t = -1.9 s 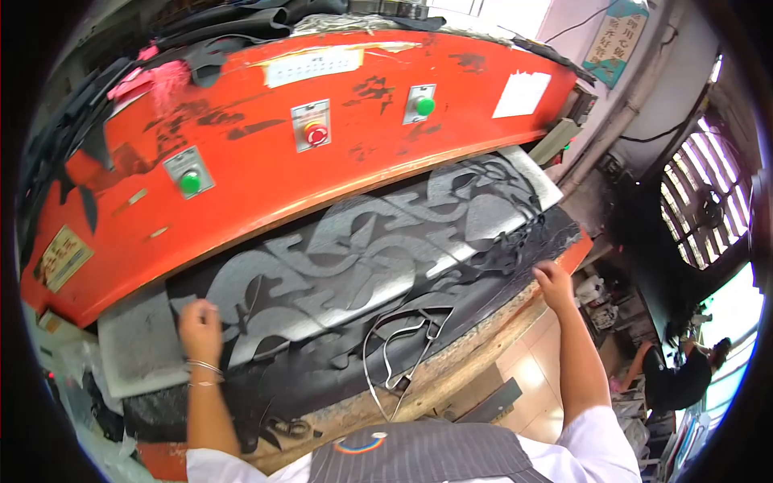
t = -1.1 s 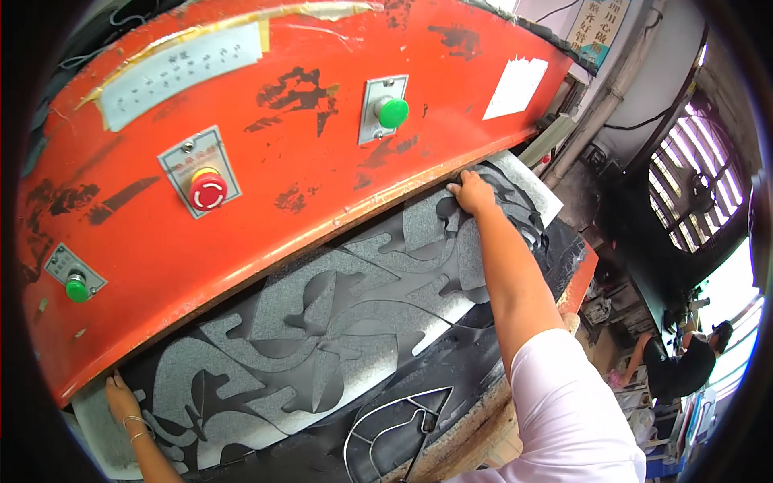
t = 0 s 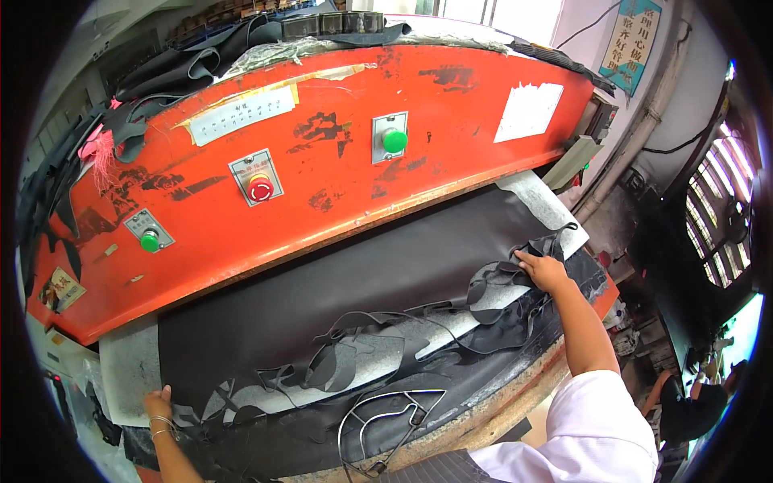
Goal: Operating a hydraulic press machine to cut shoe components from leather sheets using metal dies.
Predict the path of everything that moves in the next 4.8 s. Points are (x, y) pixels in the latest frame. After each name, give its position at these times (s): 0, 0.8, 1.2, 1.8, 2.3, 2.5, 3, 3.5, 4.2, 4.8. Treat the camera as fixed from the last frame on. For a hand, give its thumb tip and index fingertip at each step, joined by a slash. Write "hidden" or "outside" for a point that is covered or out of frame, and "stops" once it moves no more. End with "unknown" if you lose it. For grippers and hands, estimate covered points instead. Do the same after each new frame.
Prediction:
curved metal cutting die: (384, 425) (384, 425) (384, 425) (384, 425) (398, 443) (394, 449) outside (374, 382) (422, 391) (422, 391)
black leather sheet: (356, 296) (346, 283) (356, 284) (357, 300) (369, 284) stops
left hand: (166, 385)/(163, 399) (330, 380)/(310, 364) (341, 468)/(331, 442) outside (269, 471)/(251, 453) outside/(286, 470) outside/(275, 471) (214, 478)/(206, 471) (210, 401)/(194, 393) (185, 397)/(181, 388)
right hand: (520, 263)/(517, 252) (489, 327)/(489, 310) (561, 330)/(562, 316) (568, 296)/(574, 274) (414, 480)/(396, 478) (428, 479)/(417, 478) (417, 452)/(430, 431) (376, 328)/(385, 322) (570, 297)/(565, 301) (573, 306)/(565, 303)

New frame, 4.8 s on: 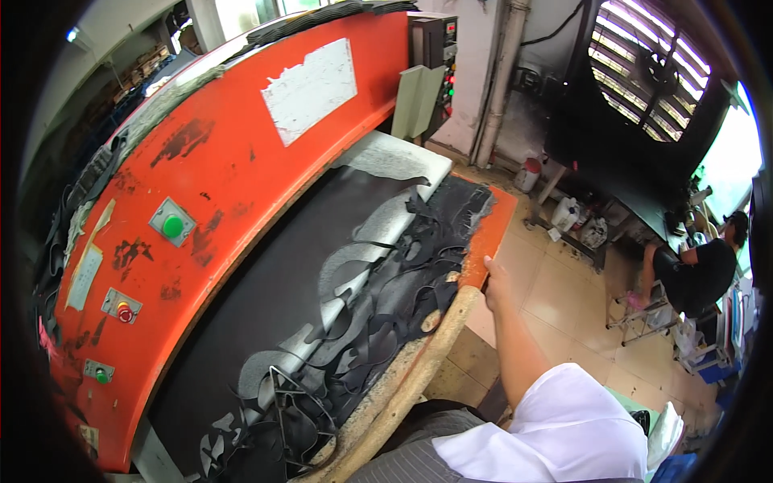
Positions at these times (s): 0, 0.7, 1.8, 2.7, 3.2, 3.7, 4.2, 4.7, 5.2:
curved metal cutting die: (298, 417) (298, 417) (330, 456) (203, 461) (211, 439) (210, 440) (209, 457) hidden hidden
sliding press table with white cutting board: (350, 320) (350, 320) (350, 320) (350, 320) (350, 320) (350, 320) (350, 320) (350, 320) (307, 445)
left hand: (200, 471)/(198, 466) outside/(222, 481) outside outside/(214, 482) (204, 445)/(181, 432) (202, 450)/(181, 435) (200, 468)/(198, 461) outside outside
right hand: (486, 260)/(479, 258) (493, 238)/(490, 254) (386, 434)/(332, 449) (239, 471)/(211, 447) (250, 440)/(223, 408) (244, 444)/(221, 414) (231, 327)/(248, 288) (303, 302)/(334, 241) outside

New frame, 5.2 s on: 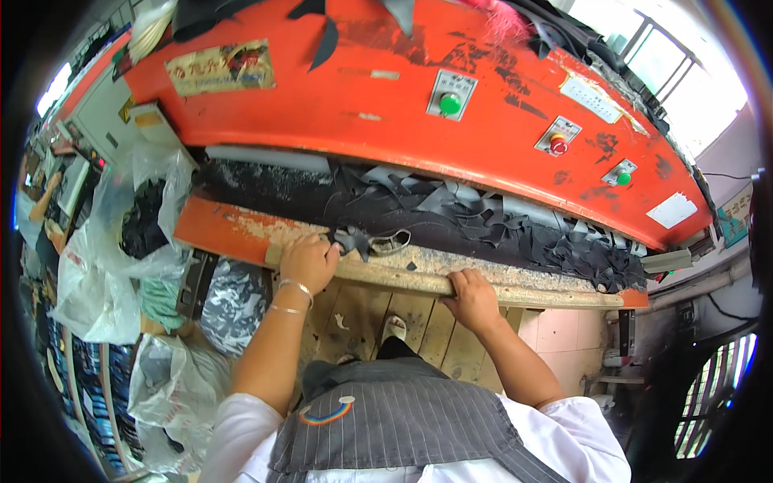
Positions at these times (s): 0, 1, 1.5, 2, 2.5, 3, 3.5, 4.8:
curved metal cutting die: hidden (403, 114) (420, 139) (424, 136) (427, 140) (460, 148) hidden (425, 144)
black leather sheet: (483, 223) (451, 176) (460, 194) stops
left hand: (336, 249)/(325, 256) (352, 174)/(352, 157) (366, 145)/(365, 136) (363, 140)/(363, 135) (365, 143)/(366, 138) (389, 128)/(388, 125) (447, 184)/(428, 188) (394, 119)/(397, 111)
right hand: (444, 302)/(451, 282) (407, 88)/(405, 85) (450, 141)/(453, 144) (454, 177)/(467, 153) (459, 177)/(470, 157) (602, 164)/(601, 161) (546, 178)/(558, 170) (396, 190)/(390, 195)

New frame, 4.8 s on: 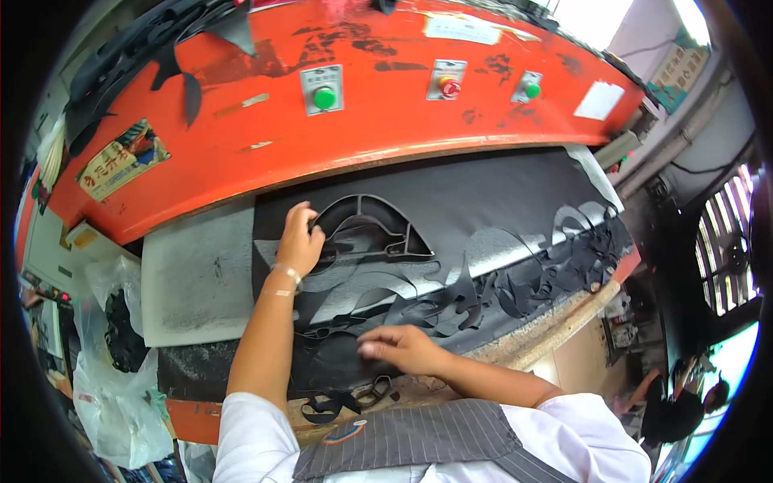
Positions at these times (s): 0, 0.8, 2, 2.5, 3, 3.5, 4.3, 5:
curved metal cutting die: (366, 229) (450, 207) (451, 216) (555, 255) (555, 255) (555, 255) (514, 156) (512, 159)
sliding press table with white cutting board: (393, 296) (393, 296) (393, 296) (393, 296) (436, 300) (442, 284) (449, 287) (449, 287)
left hand: (315, 226)/(314, 213) (422, 249)/(403, 232) (430, 259)/(418, 247) (373, 216)/(367, 221) (495, 358)/(485, 356) (488, 355)/(479, 355) (440, 248)/(430, 230) (408, 210)/(400, 206)
right hand: (365, 348)/(358, 341) (465, 251)/(450, 186) (479, 245)/(486, 216) (608, 128)/(617, 127) (520, 362)/(512, 335) (527, 343)/(520, 333) (487, 125)/(485, 119) (510, 205)/(505, 168)

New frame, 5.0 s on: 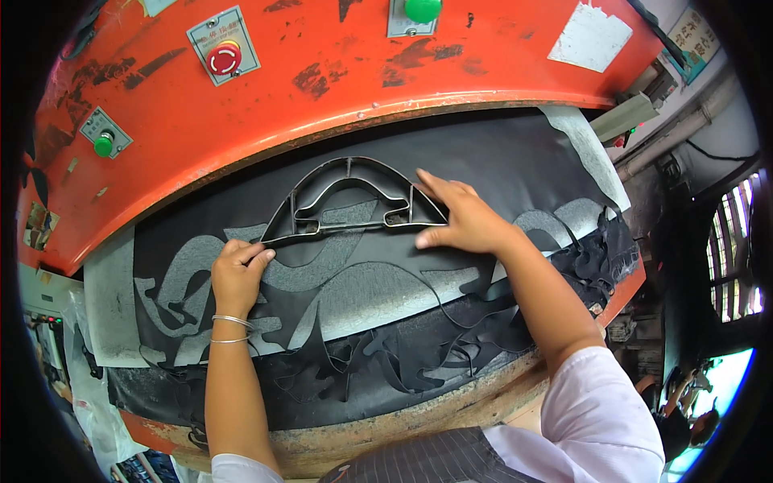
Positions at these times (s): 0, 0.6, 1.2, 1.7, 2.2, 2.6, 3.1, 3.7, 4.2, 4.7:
curved metal cutting die: (353, 203) (347, 193) hidden hidden (418, 239) (335, 221) (469, 381) (478, 198) (467, 198) (477, 198)
sliding press table with white cutting board: (362, 326) (362, 326) (362, 326) (356, 333) (367, 319) (393, 311) stops
left hand: (268, 254)/(261, 247) (269, 258)/(264, 252) (94, 315)/(109, 305) (365, 455)/(363, 449) (379, 444)/(371, 443) (334, 392)/(330, 385) (434, 393)/(461, 356) (434, 233)/(419, 218) (426, 244)/(416, 226) (431, 247)/(425, 230)
right hand: (419, 239)/(421, 174) (427, 236)/(428, 190) (523, 145)/(543, 131) (413, 462)/(405, 431) (426, 437)/(414, 422) (377, 245)/(384, 175) (491, 331)/(473, 329) (503, 255)/(490, 200) (499, 236)/(497, 182) (503, 238)/(517, 217)

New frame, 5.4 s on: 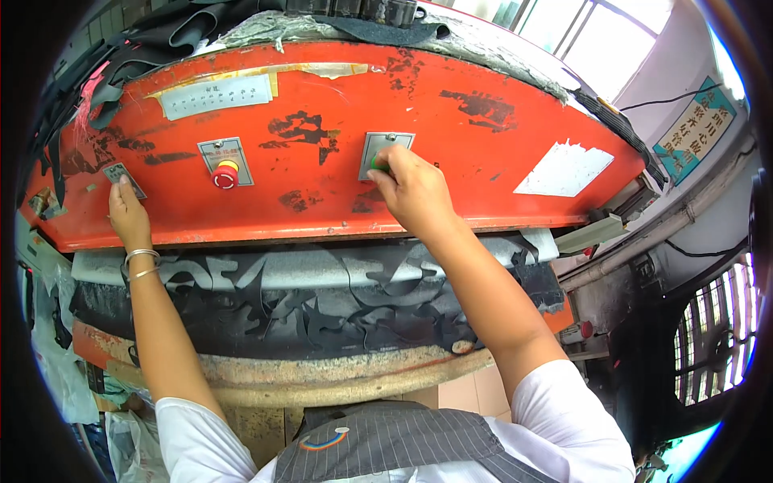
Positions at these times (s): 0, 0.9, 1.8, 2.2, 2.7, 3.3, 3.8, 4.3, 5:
curved metal cutting die: hidden (410, 225) (431, 192) (430, 208) (443, 200) (450, 191) stops
black leather sheet: (332, 284) (332, 284) (343, 253) (339, 269) stops
sliding press table with white cutting board: (320, 314) (337, 295) (362, 298) (362, 298) (362, 298) (362, 298) (362, 298) (362, 298) (365, 278)
left hand: (110, 187)/(121, 189) (363, 375)/(353, 379) (374, 252)/(369, 231) (367, 234)/(367, 221) (364, 229)/(363, 222) (364, 233)/(358, 216) (148, 172)/(116, 189) (279, 306)/(281, 307) (370, 346)/(361, 348)
right hand: (371, 181)/(384, 163) (428, 368)/(417, 360) (464, 162)/(464, 160) (454, 202)/(453, 203) (471, 245)/(473, 215) (479, 253)/(488, 231) (390, 179)/(413, 148) (392, 335)/(397, 308) (423, 305)/(420, 283)

